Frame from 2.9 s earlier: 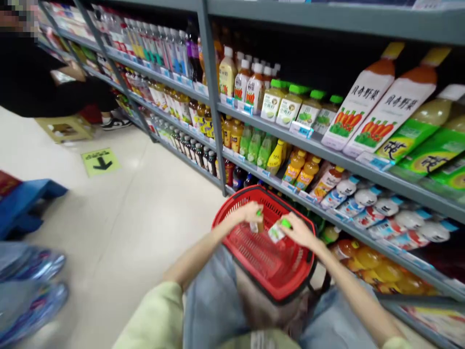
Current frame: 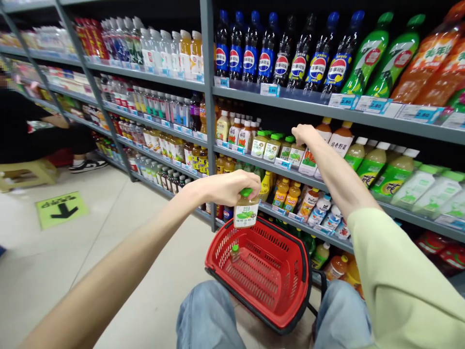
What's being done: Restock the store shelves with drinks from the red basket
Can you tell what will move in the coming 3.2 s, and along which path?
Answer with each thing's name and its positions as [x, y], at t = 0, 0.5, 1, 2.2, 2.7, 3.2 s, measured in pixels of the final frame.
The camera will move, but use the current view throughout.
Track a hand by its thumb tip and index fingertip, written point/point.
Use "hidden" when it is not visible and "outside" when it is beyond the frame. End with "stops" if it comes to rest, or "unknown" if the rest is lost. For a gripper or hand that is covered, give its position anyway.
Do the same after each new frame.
small juice bottle with green cap and white label: [246, 208] [252, 229] [276, 281] [267, 276] [271, 267] [278, 237]
left hand: [240, 197]/[248, 200] [250, 228]/[254, 230] [277, 294]/[276, 288] [266, 276]/[269, 273] [258, 262]/[262, 261] [272, 254]/[273, 234]
right hand: [299, 145]/[296, 136] [286, 148]/[291, 136] [282, 145]/[291, 138] [288, 153]/[298, 143] [267, 257]/[263, 240] [270, 235]/[276, 228]

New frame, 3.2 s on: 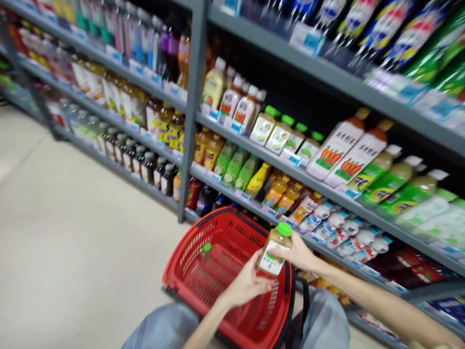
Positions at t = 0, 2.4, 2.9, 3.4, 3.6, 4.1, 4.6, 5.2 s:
small juice bottle with green cap and white label: [275, 252] [310, 149] [310, 149] [310, 149] [310, 149] [310, 149] [310, 149] hidden
small juice bottle with green cap and white label: [205, 255] hidden [228, 256] [304, 257] [321, 260] [306, 276] [341, 152] [313, 103]
right hand: [270, 255]/[274, 241] [323, 261]/[315, 248] outside [290, 284]/[294, 253] [332, 278]/[301, 270] [289, 290]/[290, 254] [327, 182]/[331, 163] [312, 112]/[319, 108]

